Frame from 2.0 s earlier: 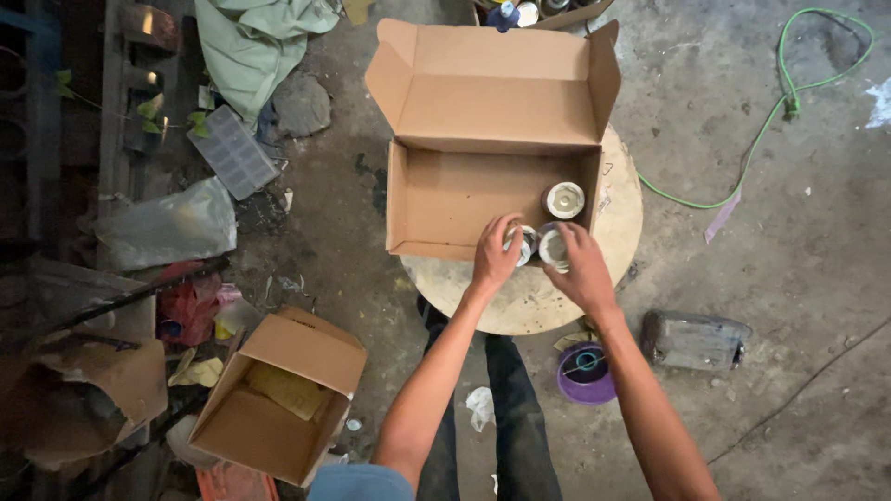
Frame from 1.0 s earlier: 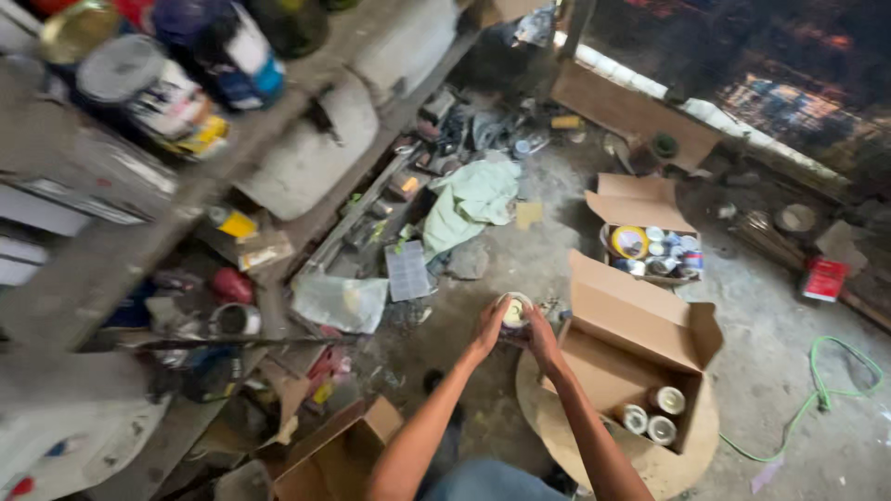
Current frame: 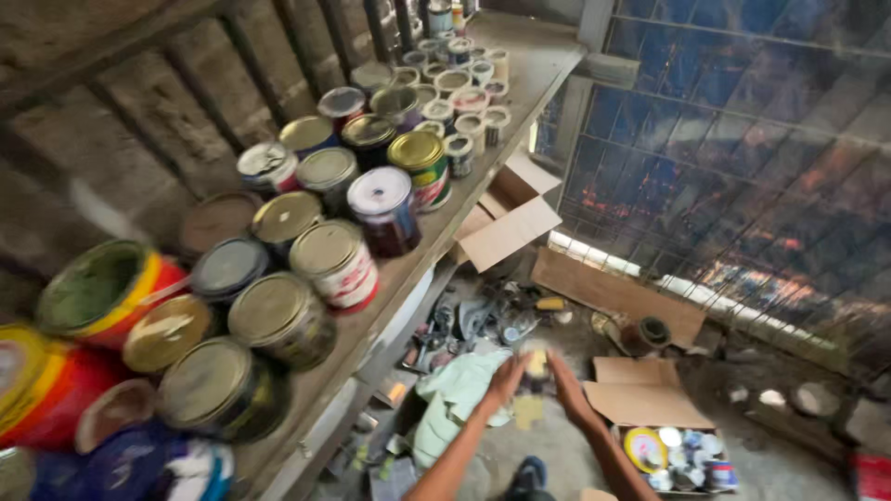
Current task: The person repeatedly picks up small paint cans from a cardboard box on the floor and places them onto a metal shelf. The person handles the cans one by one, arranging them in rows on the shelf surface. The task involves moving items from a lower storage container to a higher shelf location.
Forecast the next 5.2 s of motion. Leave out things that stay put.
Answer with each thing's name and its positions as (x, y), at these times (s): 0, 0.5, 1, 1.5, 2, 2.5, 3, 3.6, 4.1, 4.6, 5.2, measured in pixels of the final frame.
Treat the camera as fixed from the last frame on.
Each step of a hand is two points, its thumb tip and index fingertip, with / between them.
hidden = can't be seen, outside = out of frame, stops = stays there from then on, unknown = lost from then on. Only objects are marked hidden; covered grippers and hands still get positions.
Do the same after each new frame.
small purple-blue paint can with cream lid: (536, 366) (555, 128) (528, 83) (515, 90) (514, 83) (506, 76) stops
left hand: (533, 348)/(533, 350) (548, 118)/(548, 137) (529, 76)/(518, 88) (507, 77)/(501, 83) (513, 74)/(506, 81) (586, 128)/(584, 124) (603, 333)/(596, 320) (598, 477)/(590, 451) outside outside outside
right hand: (556, 350)/(544, 343) (570, 114)/(556, 128) (541, 72)/(530, 84) (524, 102)/(513, 81) (520, 100)/(513, 74) (592, 117)/(595, 107) (636, 290)/(635, 286) (633, 478)/(632, 473) outside outside outside

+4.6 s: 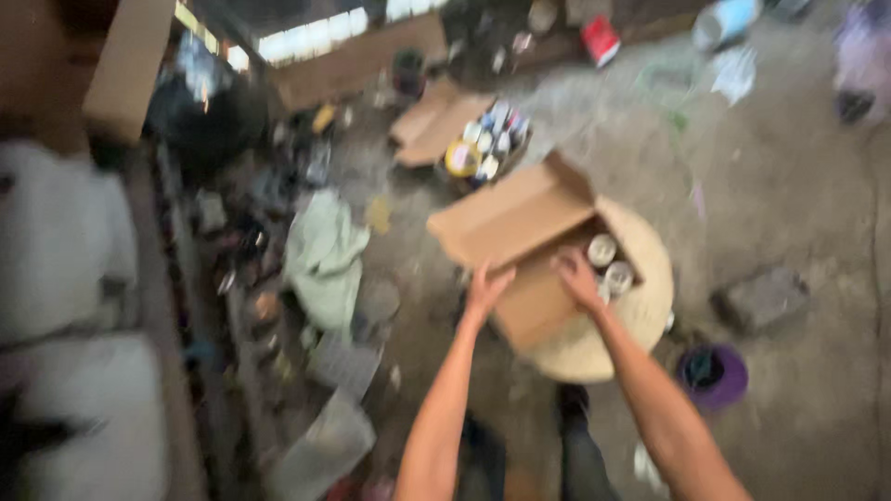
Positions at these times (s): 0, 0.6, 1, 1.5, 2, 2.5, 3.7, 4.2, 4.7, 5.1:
tiny white-rimmed paint can with grey lid: (603, 292) (594, 288) (600, 277) (588, 316) (416, 383) (207, 321) outside outside outside outside
left hand: (513, 273)/(499, 258) (570, 281)/(560, 279) (579, 274)/(575, 270) (580, 304)/(576, 303) (400, 354)/(402, 339) (199, 299)/(229, 296) outside outside outside outside
right hand: (549, 259)/(557, 245) (595, 305)/(598, 272) (600, 290)/(601, 263) (584, 328)/(585, 294) (421, 377)/(411, 328) (248, 324)/(223, 283) outside outside outside outside

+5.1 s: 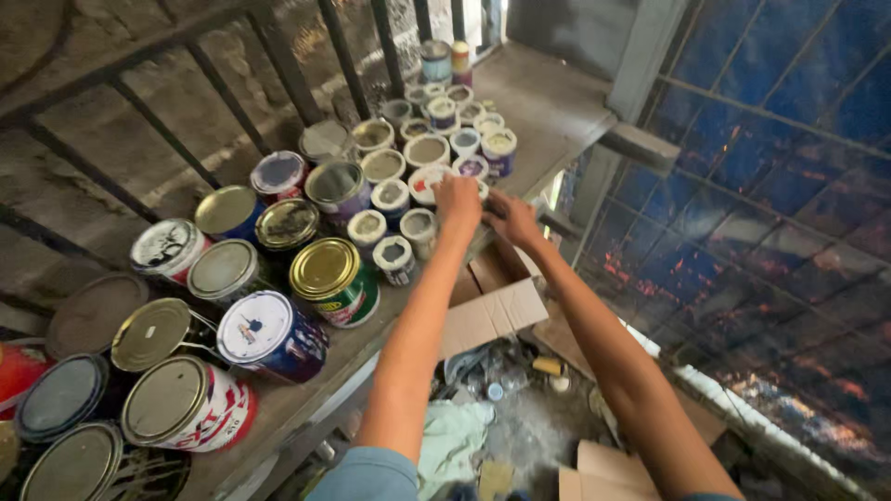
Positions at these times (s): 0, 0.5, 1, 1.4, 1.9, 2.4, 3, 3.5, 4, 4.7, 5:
small blue paint can with cream lid: outside outside outside outside outside outside outside outside outside outside (464, 418)
left hand: (473, 192)/(471, 192) (480, 206)/(477, 201) (501, 388)/(507, 361) outside outside outside outside outside outside outside (405, 465)/(425, 449)
right hand: (483, 217)/(486, 189) (500, 232)/(490, 197) (536, 329)/(539, 320) outside outside outside outside outside outside outside (437, 480)/(424, 473)

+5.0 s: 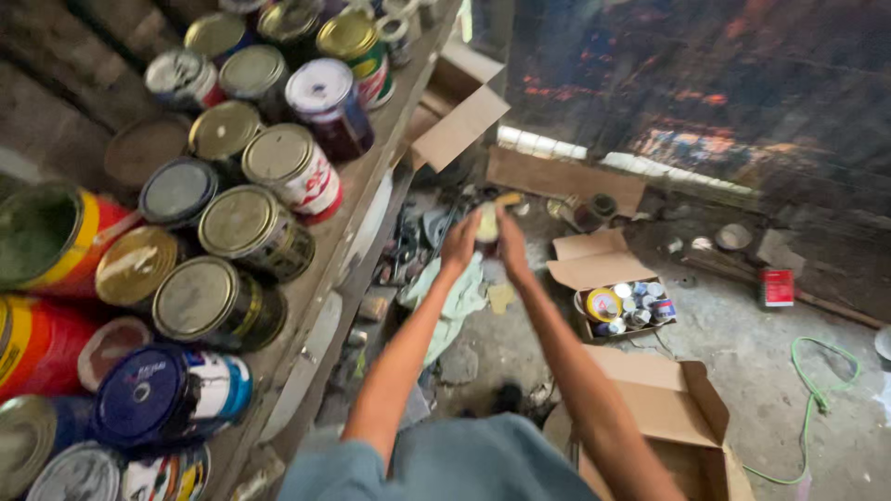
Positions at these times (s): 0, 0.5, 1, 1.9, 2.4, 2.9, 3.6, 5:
small blue paint can with cream lid: (486, 227) (517, 87) (527, 3) outside outside outside outside hidden
left hand: (475, 216)/(480, 215) (505, 73)/(505, 94) outside/(513, 3) outside outside outside outside (567, 126)/(554, 126)
right hand: (503, 210)/(489, 221) (516, 111)/(521, 71) (528, 21)/outside outside outside outside outside (607, 73)/(606, 67)

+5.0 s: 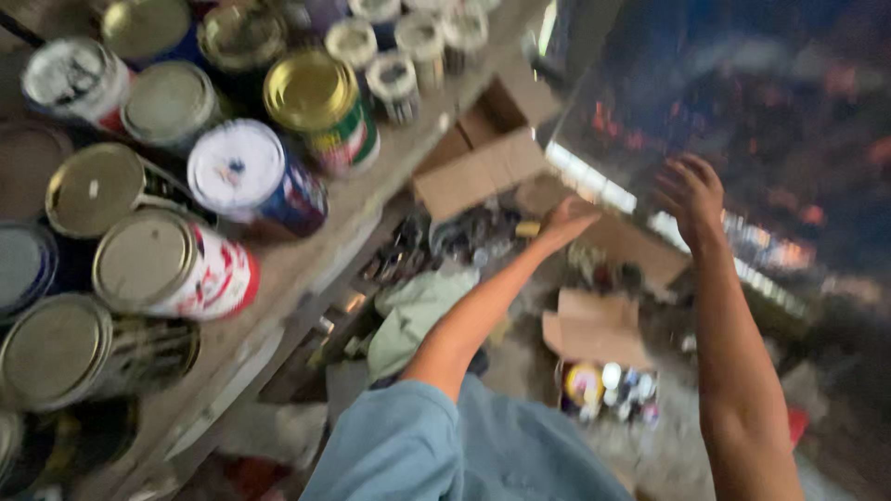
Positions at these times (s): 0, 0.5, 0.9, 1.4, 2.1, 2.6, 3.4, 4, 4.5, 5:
small white-rimmed paint can with dark lid: hidden outside outside outside outside outside outside outside (538, 345) (607, 185)
left hand: (602, 213)/(588, 201) (628, 324)/(624, 289) (607, 407)/(602, 371) (527, 488)/(531, 459) outside outside outside outside (531, 294)/(518, 300) (586, 164)/(601, 133)
right hand: (678, 169)/(682, 157) (679, 325)/(680, 310) (671, 447)/(678, 433) outside outside outside outside outside (543, 356)/(555, 316) (648, 165)/(619, 160)

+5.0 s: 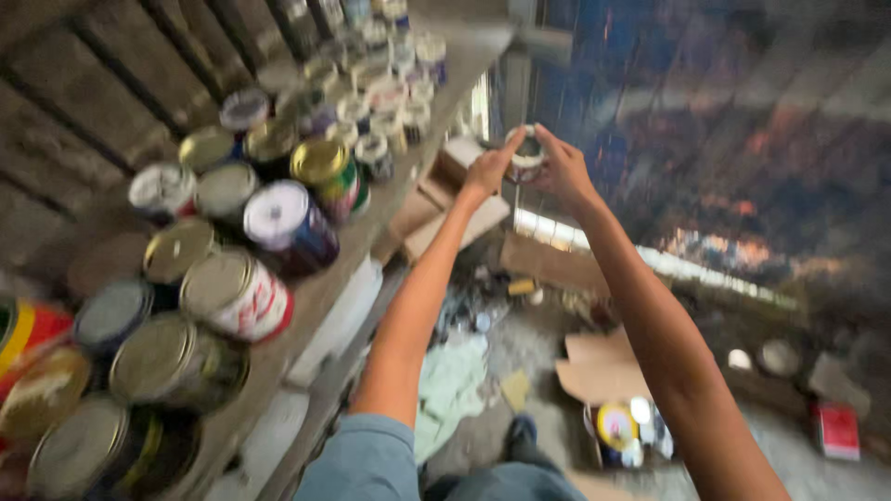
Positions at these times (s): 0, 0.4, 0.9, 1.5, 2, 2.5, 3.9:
small white-rimmed paint can with dark lid: (525, 152) (529, 107) (494, 15) (410, 20) (401, 25) (409, 13) hidden
left hand: (514, 151)/(521, 133) (528, 98)/(536, 102) (504, 29)/(488, 7) (419, 31)/(405, 6) (404, 40)/(387, 25) (427, 20)/outside (555, 208)/(548, 204)
right hand: (543, 128)/(529, 136) (542, 87)/(535, 97) outside/(494, 11) (419, 25)/(415, 13) (413, 36)/(406, 15) (422, 31)/(411, 14) (596, 222)/(602, 217)

